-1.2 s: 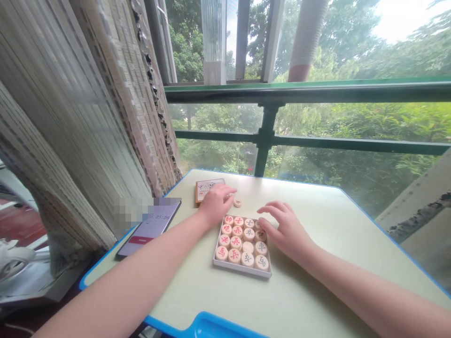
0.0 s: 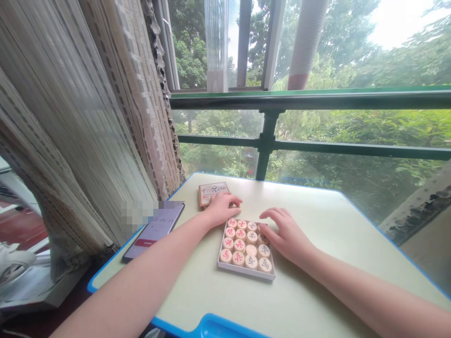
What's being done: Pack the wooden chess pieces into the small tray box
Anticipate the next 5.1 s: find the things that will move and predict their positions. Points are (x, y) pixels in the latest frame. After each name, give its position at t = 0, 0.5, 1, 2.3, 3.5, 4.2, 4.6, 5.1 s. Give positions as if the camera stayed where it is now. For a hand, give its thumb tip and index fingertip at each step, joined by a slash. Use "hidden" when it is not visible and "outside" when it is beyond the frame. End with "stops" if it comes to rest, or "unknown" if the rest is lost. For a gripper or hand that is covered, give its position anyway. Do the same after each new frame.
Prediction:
round wooden chess piece with black character: (237, 206) (245, 201) (257, 217) (263, 218) (263, 224) (261, 227) (257, 239) (257, 244)
left hand: (241, 209)/(243, 204) (245, 194)/(248, 199) (262, 210)/(263, 216) (261, 216)/(261, 220) (263, 216)/(264, 217) (260, 215)/(259, 221) (253, 208)/(252, 216) (253, 211)/(252, 219)
right hand: (263, 222)/(261, 221) (264, 222)/(259, 216) (263, 227)/(261, 223) (263, 222)/(260, 216) (263, 227)/(264, 222) (260, 232)/(260, 224) (257, 242)/(258, 238) (257, 250)/(259, 242)

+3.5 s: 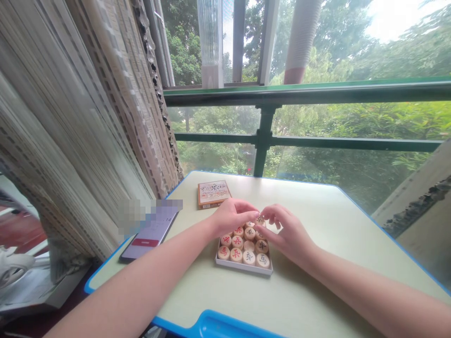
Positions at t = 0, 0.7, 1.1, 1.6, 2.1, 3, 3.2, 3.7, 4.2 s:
round wooden chess piece with black character: (260, 220) (257, 223) (254, 235) (254, 240) (252, 244) stops
left hand: (259, 212)/(261, 214) (256, 211)/(256, 217) (250, 205)/(249, 212) (250, 207)/(249, 215) (251, 210)/(248, 219) (251, 212)/(249, 219) (250, 212)/(249, 219) (250, 210)/(248, 219) (244, 200)/(245, 208)
right hand: (259, 223)/(261, 217) (257, 228)/(257, 220) (254, 238)/(255, 234) (254, 245)/(256, 238) (253, 246)/(256, 242) (255, 240)/(256, 242) (255, 240)/(256, 241) (258, 240)/(249, 236) (251, 262)/(237, 226)

